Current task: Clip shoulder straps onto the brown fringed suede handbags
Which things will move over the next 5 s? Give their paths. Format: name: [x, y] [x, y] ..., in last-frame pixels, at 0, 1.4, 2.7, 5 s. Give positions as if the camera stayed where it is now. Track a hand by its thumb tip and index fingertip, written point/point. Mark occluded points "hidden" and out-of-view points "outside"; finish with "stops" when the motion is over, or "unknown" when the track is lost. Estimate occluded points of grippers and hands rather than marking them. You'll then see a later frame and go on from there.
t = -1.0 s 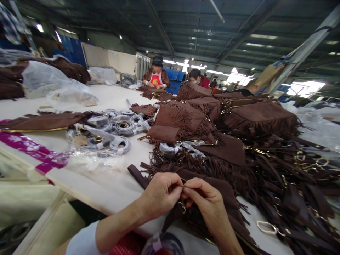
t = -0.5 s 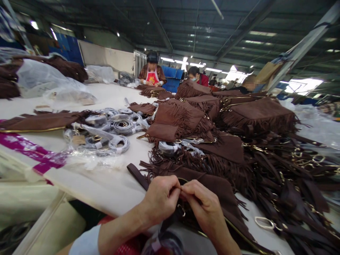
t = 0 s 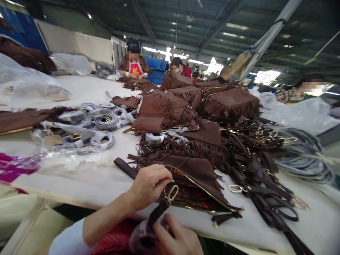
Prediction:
brown fringed suede handbag: [189, 181] [173, 186] [178, 186] outside
left hand: [168, 177]/[170, 184] [150, 175]/[157, 174] [223, 233]/[218, 219] [16, 131]/[28, 118]

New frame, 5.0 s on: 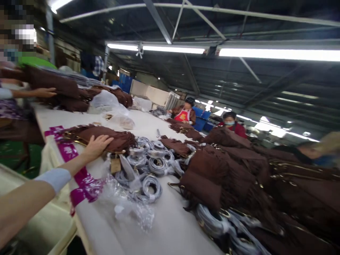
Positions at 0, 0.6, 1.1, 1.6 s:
brown fringed suede handbag: [101, 138] [113, 141] stops
small clear plastic bag: [133, 209] [133, 209] [159, 244] [174, 253]
left hand: [108, 146]/[117, 139] [143, 205]/[150, 193] [167, 229]/[165, 237] outside/[177, 235]

